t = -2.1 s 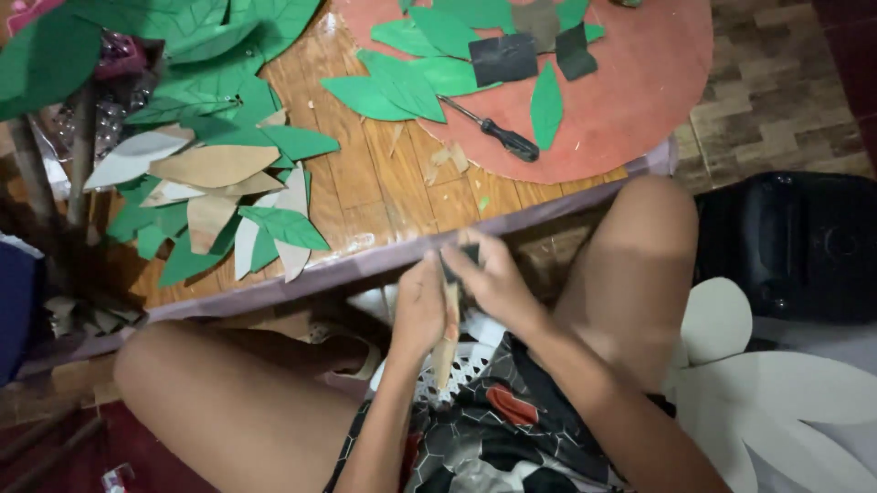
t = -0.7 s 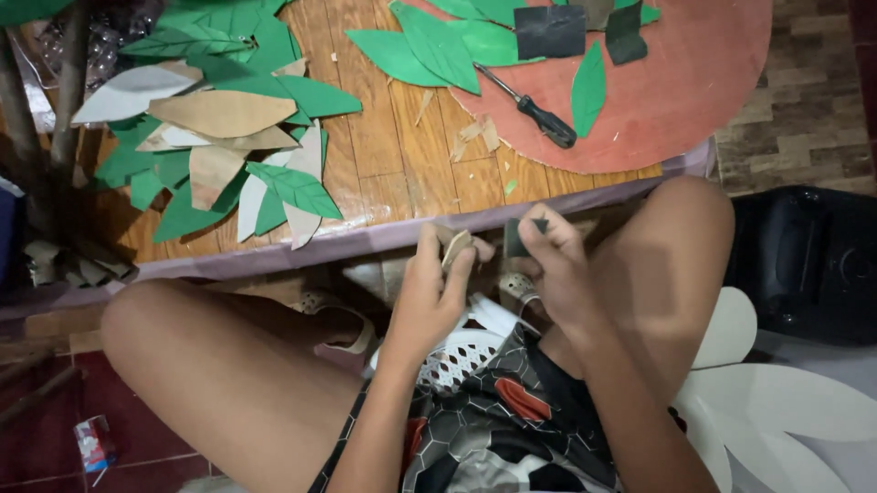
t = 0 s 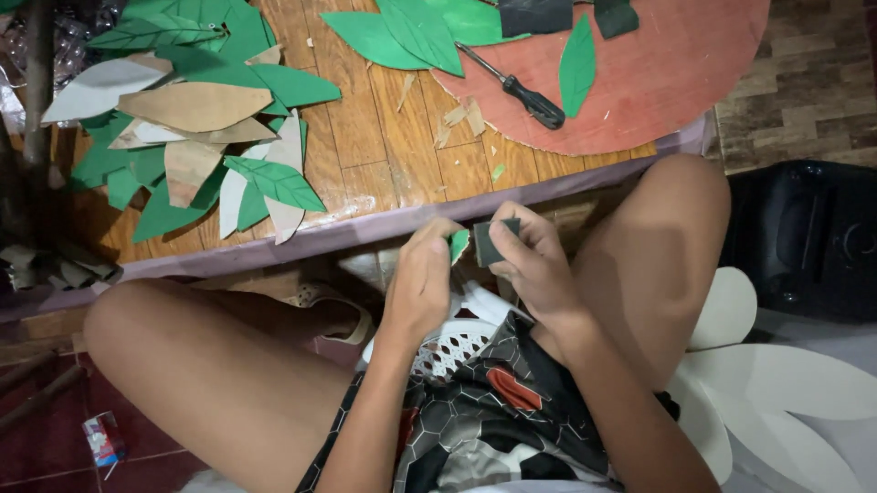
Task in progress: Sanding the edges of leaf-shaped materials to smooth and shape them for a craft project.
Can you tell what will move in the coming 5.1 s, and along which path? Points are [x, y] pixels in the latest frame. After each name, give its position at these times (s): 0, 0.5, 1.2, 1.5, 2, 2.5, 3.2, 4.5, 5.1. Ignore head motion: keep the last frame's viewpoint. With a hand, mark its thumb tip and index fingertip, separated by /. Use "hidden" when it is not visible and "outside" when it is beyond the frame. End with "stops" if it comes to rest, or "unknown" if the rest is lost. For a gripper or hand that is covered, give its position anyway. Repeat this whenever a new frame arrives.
green cardboard leaf: [458, 246] [465, 249] [450, 255] [446, 252] [436, 242] [429, 243] [435, 238] [448, 251] [428, 283]
small dark sandpaper piece: [492, 241] [488, 237] [486, 221] [486, 233] [500, 202] [457, 225] [455, 215] [466, 213] [435, 216]
left hand: [434, 235]/[471, 245] [453, 233]/[457, 251] [468, 230]/[455, 251] [462, 227]/[454, 247] [455, 225]/[449, 233] [450, 225]/[438, 229] [450, 218]/[439, 225] [437, 219]/[444, 227] [450, 224]/[461, 238]
right hand: [488, 217]/[493, 250] [482, 220]/[477, 239] [479, 206]/[480, 221] [482, 214]/[483, 238] [499, 204]/[501, 188] [466, 236]/[445, 209] [478, 223]/[451, 197] [478, 225]/[457, 194] [465, 213]/[424, 205]

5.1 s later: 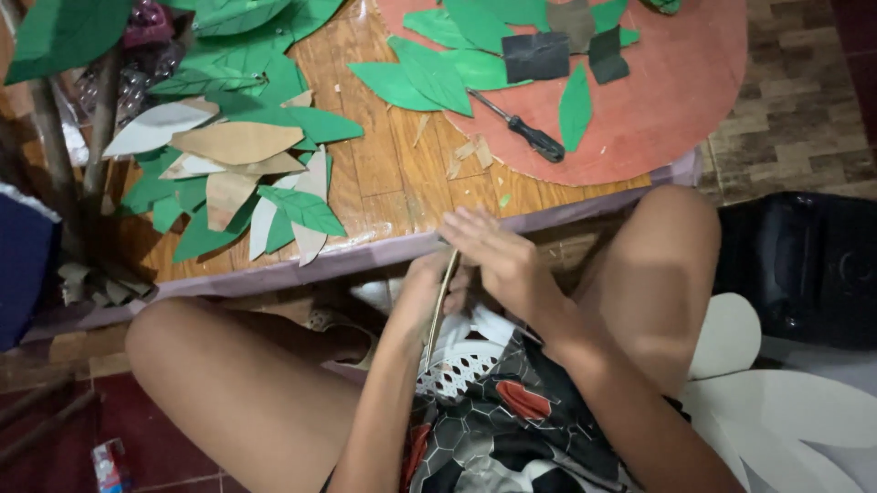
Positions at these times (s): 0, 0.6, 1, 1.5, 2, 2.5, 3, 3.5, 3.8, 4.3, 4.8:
green cardboard leaf: [440, 304] [426, 295] [432, 305] [449, 300] [439, 313] [435, 306] [459, 297] [446, 293] stops
small dark sandpaper piece: [447, 238] [449, 237] [450, 236] [452, 235] [460, 224] [468, 213] [476, 202] [516, 202] [511, 207] [498, 218] [487, 218]
left hand: [460, 249]/[470, 262] [436, 226]/[443, 262] [447, 238]/[450, 262] [452, 243]/[461, 272] [444, 246]/[450, 270] [435, 230]/[447, 257] [464, 240]/[487, 255] [437, 233]/[464, 233] stops
right hand: [473, 235]/[437, 229] [474, 252]/[437, 238] [456, 268]/[437, 247] [491, 232]/[442, 218] [469, 275]/[421, 270] [438, 287]/[430, 285] [494, 204]/[466, 192] [519, 215]/[521, 183] [512, 216]/[511, 191] [500, 220]/[504, 213] [505, 213]/[493, 221]

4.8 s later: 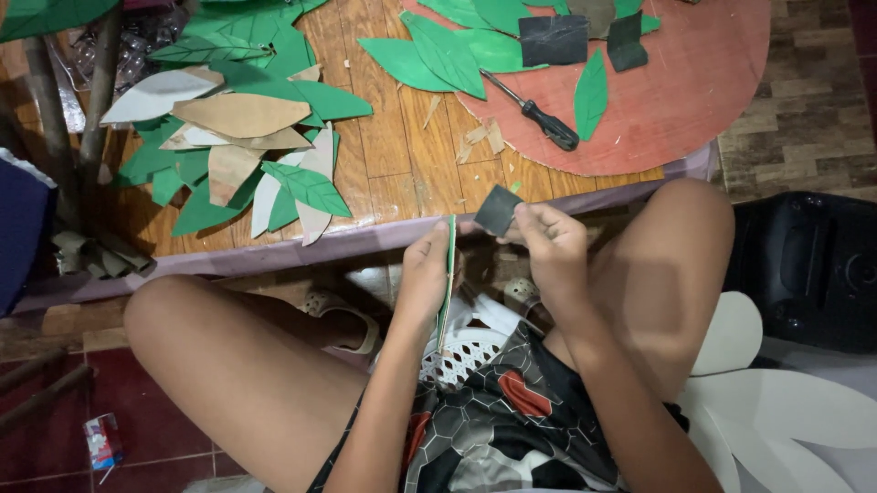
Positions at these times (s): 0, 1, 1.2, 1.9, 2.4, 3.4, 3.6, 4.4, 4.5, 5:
green cardboard leaf: [448, 283] [456, 282] [451, 273] [422, 255] [408, 251] [422, 264] [428, 250] [435, 244] [427, 244] [396, 247]
small dark sandpaper piece: [499, 211] [477, 236] [463, 242] [450, 274] [445, 308] [416, 335] [416, 327] [418, 297] [426, 297] [487, 316]
left hand: [441, 224]/[469, 230] [438, 224]/[454, 253] [420, 218]/[440, 244] [386, 203]/[402, 228] [371, 207]/[392, 226] [425, 235]/[444, 247] [438, 234]/[454, 248] [439, 253]/[441, 263] [434, 243]/[437, 256] [340, 205]/[371, 227]
right hand: [518, 206]/[504, 213] [478, 245]/[471, 209] [474, 257]/[452, 219] [455, 289]/[435, 259] [455, 316]/[429, 296] [439, 308]/[395, 324] [448, 261]/[394, 260] [422, 312]/[400, 319] [441, 316]/[405, 319] [446, 270]/[480, 301]

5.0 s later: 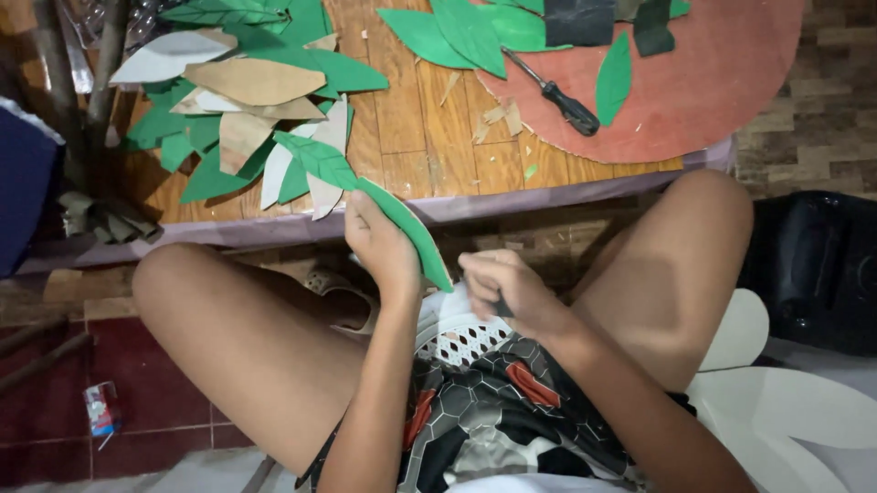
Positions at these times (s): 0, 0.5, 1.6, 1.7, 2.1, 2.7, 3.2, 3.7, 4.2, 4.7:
green cardboard leaf: [410, 230] [410, 228] [402, 234] [403, 234] [422, 233] [405, 233] [430, 239] [438, 239] [430, 237] [443, 245]
small dark sandpaper piece: [499, 303] [482, 276] [476, 289] [475, 293] [467, 298] [469, 298] [470, 300] [472, 293] [473, 288] [459, 306]
left hand: [354, 186]/[385, 209] [357, 187]/[386, 209] [345, 197]/[371, 221] [346, 199]/[370, 222] [381, 191]/[394, 215] [359, 192]/[380, 215] [393, 190]/[407, 218] [408, 192]/[420, 213] [391, 192]/[406, 220] [416, 193]/[425, 214]
right hand: [459, 255]/[492, 287] [458, 275]/[449, 280] [453, 286]/[449, 299] [452, 292]/[450, 301] [452, 293]/[459, 299] [448, 305]/[441, 305] [456, 312]/[458, 320] [460, 301]/[462, 315] [462, 299]/[451, 302] [442, 322]/[467, 320]

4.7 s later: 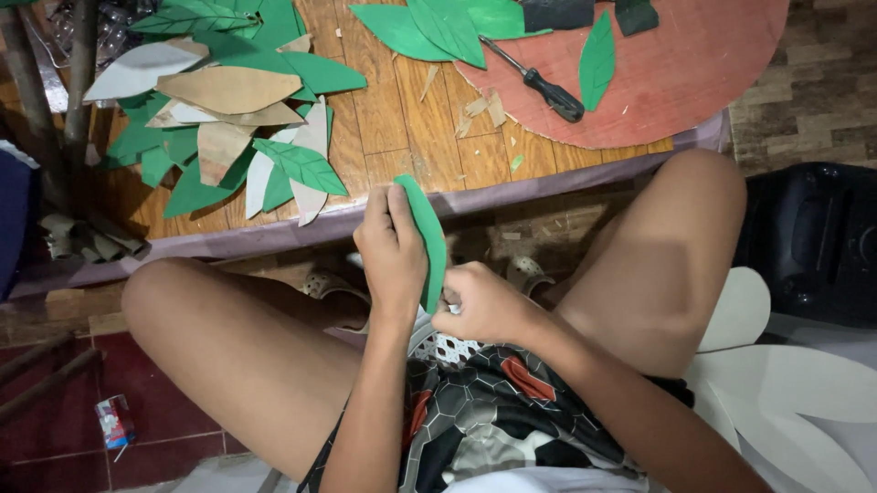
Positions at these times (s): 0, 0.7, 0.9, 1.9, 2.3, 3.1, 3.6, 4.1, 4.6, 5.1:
green cardboard leaf: [429, 238] [418, 237] [399, 230] [421, 185] [411, 186] [398, 184] [414, 188] [404, 178] [457, 189] [177, 68]
small dark sandpaper piece: [451, 299] [450, 298] [462, 281] [480, 247] [502, 218] [469, 208] [466, 207] [463, 239] [504, 213] [543, 202]
left hand: [398, 187]/[410, 208] [378, 188]/[393, 210] [355, 188]/[376, 209] [454, 210]/[441, 201] [446, 202]/[426, 201] [433, 194]/[413, 194] [451, 205]/[431, 203] [437, 200]/[420, 200] [496, 218]/[476, 207] [317, 98]/[343, 110]
right hand: [435, 315]/[459, 313] [447, 304]/[459, 308] [445, 295]/[446, 294] [449, 240]/[479, 267] [500, 227]/[513, 174] [471, 214]/[467, 245] [476, 222]/[458, 223] [470, 235]/[456, 263] [511, 208]/[498, 247] [545, 199]/[532, 234]

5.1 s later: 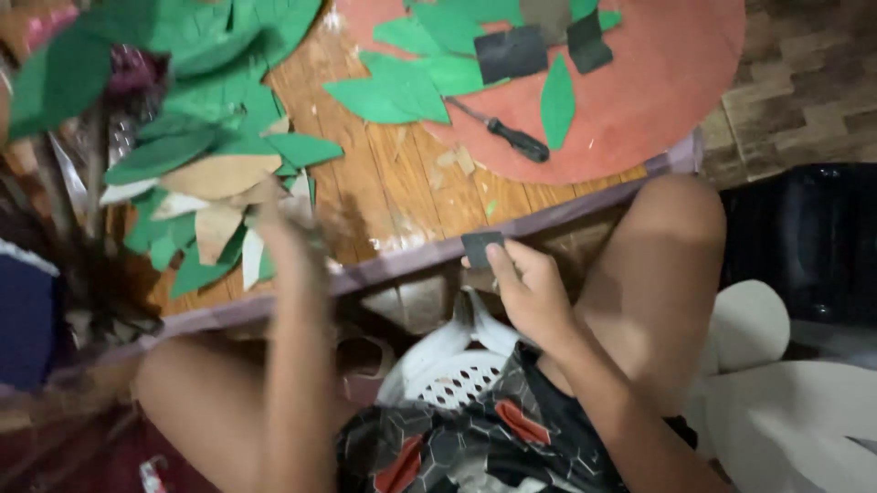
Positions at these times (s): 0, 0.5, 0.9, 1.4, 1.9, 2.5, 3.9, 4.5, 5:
small dark sandpaper piece: [482, 249] [504, 245] [446, 257] [478, 253] [446, 293] [438, 275] [464, 252] hidden hidden
green cardboard leaf with veins: [556, 103] [556, 103] [534, 115] [433, 177] [393, 261] [420, 255] [430, 271] [431, 277] [429, 298]
left hand: [260, 179]/[290, 183] [540, 119]/[530, 116] [539, 153]/[514, 113] [443, 193]/[419, 178] [378, 243]/[396, 280] [403, 248]/[425, 261] [417, 254]/[442, 257] [423, 255]/[447, 257] [427, 266]/[433, 297]
right hand: [483, 247]/[477, 281] [487, 241]/[479, 223] [481, 253]/[472, 248] [483, 251]/[485, 238] [448, 279]/[440, 279] [422, 273]/[429, 269] [460, 235]/[465, 236] [435, 264]/[405, 238] [439, 283]/[409, 245]

